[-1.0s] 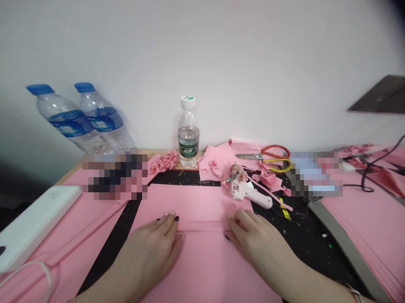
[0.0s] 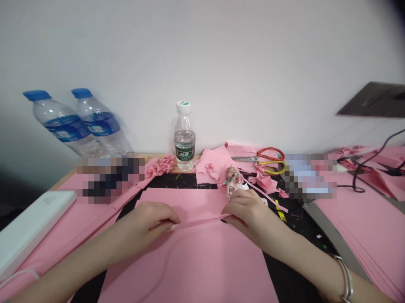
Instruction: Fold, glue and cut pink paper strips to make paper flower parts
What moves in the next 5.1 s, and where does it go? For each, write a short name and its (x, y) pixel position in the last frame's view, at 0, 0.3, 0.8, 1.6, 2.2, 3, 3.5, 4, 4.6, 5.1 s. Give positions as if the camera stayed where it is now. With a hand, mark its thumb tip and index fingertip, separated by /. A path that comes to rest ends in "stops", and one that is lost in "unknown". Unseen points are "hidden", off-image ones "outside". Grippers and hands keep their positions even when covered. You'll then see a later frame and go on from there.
folded pink paper strip: (199, 222) (194, 218) (193, 181) (169, 153) (178, 190) stops
left hand: (173, 220)/(177, 229) (198, 225)/(191, 235) (193, 180)/(188, 196) (176, 154)/(178, 158) (182, 182)/(178, 189) (178, 184)/(177, 185) (180, 184)/(178, 185) stops
right hand: (225, 214)/(224, 218) (227, 191)/(222, 192) (211, 235)/(210, 236) (196, 247)/(184, 224) (170, 256)/(168, 220) (152, 260)/(160, 235) (144, 262)/(160, 219) (155, 267)/(167, 246) (158, 262)/(165, 242) (168, 271)/(168, 230)

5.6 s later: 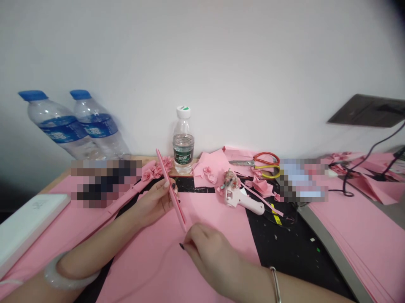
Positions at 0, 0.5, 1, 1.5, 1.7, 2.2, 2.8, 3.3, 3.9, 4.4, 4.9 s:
folded pink paper strip: (172, 193) (179, 196) (183, 214) (184, 210) (184, 210) (204, 198) (189, 243) (186, 203) (186, 203) (188, 209) (190, 213)
white decorated hot glue gun: (239, 195) (239, 195) (239, 195) (239, 195) (239, 195) (239, 195) (239, 195) (236, 194) (244, 184) (236, 199) (231, 204)
left hand: (174, 183)/(171, 185) (183, 195)/(180, 196) (197, 227)/(196, 220) (197, 217)/(200, 215) (188, 217)/(201, 209) (153, 220)/(197, 219) (169, 259)/(211, 234) (191, 197)/(203, 202) (193, 197)/(193, 198) (196, 199)/(188, 208) (195, 200)/(191, 212)
right hand: (186, 245)/(186, 245) (217, 185)/(204, 169) (213, 217)/(216, 231) (222, 214)/(226, 222) (227, 210)/(230, 217) (251, 190)/(250, 193) (233, 211)/(229, 217) (246, 198)/(243, 183) (247, 197)/(244, 184) (236, 210)/(234, 212) (231, 216)/(238, 223)

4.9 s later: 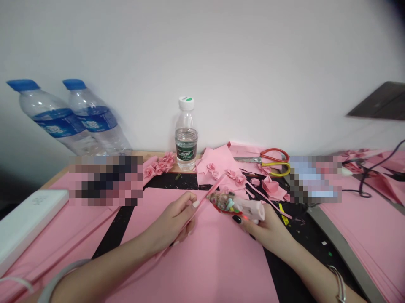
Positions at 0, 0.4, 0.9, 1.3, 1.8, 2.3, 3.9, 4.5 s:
folded pink paper strip: (193, 213) (193, 214) (193, 214) (193, 215) (193, 215) (193, 214) (189, 226) (189, 225)
white decorated hot glue gun: (238, 206) (239, 205) (242, 201) (245, 198) (247, 193) (249, 191) (233, 215) (228, 226)
left hand: (199, 199)/(194, 211) (199, 201)/(194, 212) (201, 201)/(194, 212) (200, 201)/(194, 212) (200, 201)/(194, 212) (199, 201)/(195, 212) (202, 201)/(203, 210) (201, 199)/(195, 212)
right hand: (237, 217)/(244, 225) (239, 215)/(247, 224) (243, 210)/(252, 219) (245, 206)/(255, 219) (246, 202)/(255, 219) (247, 199)/(255, 215) (233, 224)/(241, 239) (229, 235)/(240, 245)

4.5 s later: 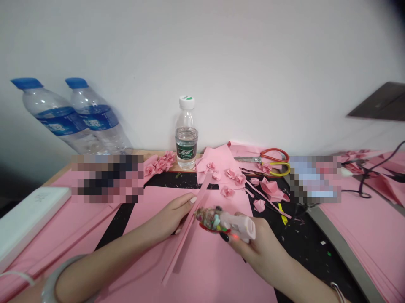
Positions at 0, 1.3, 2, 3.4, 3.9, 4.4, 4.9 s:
folded pink paper strip: (189, 223) (190, 221) (190, 221) (175, 238) (182, 228) (190, 214) (190, 215)
white decorated hot glue gun: (227, 223) (218, 258) (216, 273) (240, 193) stops
left hand: (200, 198)/(195, 210) (199, 195)/(190, 207) (199, 194)/(193, 207) (202, 225)/(183, 241) (201, 229)/(198, 241) (207, 222)/(211, 219) (209, 221)/(210, 217)
right hand: (228, 233)/(238, 243) (223, 274)/(238, 269) (225, 295)/(239, 279) (230, 224)/(230, 206) (230, 225)/(233, 232) (230, 222)/(233, 231) (232, 221)/(234, 224)

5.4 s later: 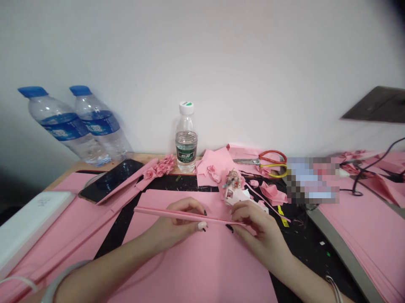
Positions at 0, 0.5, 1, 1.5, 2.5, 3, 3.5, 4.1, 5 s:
folded pink paper strip: (190, 217) (189, 219) (189, 220) (189, 224) (189, 221) (189, 221) (189, 218) (198, 214) (202, 208)
left hand: (207, 225)/(202, 218) (207, 225)/(201, 220) (206, 226)/(201, 222) (209, 231)/(203, 228) (206, 226)/(202, 222) (205, 225)/(200, 221) (204, 222)/(198, 218) (201, 217)/(195, 216) (194, 211)/(193, 210)
right hand: (232, 221)/(234, 226) (233, 221)/(234, 226) (234, 222)/(233, 226) (230, 229)/(227, 233) (232, 223)/(232, 228) (232, 223)/(234, 227) (235, 220)/(238, 223) (242, 212)/(245, 215) (247, 208)/(248, 210)

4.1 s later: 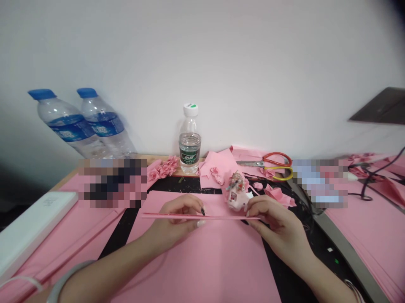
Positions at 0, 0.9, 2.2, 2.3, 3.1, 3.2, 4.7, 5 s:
folded pink paper strip: (201, 217) (206, 211) (218, 201) (218, 201) (225, 197) (225, 197) (230, 194) (229, 194)
left hand: (205, 221)/(199, 219) (197, 214)/(196, 212) (188, 202)/(189, 200) (187, 201)/(188, 199) (181, 196)/(182, 193) (181, 196)/(181, 193) (181, 192)/(176, 190) (184, 193)/(176, 187)
right hand: (247, 215)/(250, 219) (252, 211)/(253, 214) (261, 202)/(261, 204) (262, 202)/(262, 203) (267, 199)/(267, 200) (268, 198)/(269, 201) (270, 196)/(270, 198) (266, 196)/(267, 198)

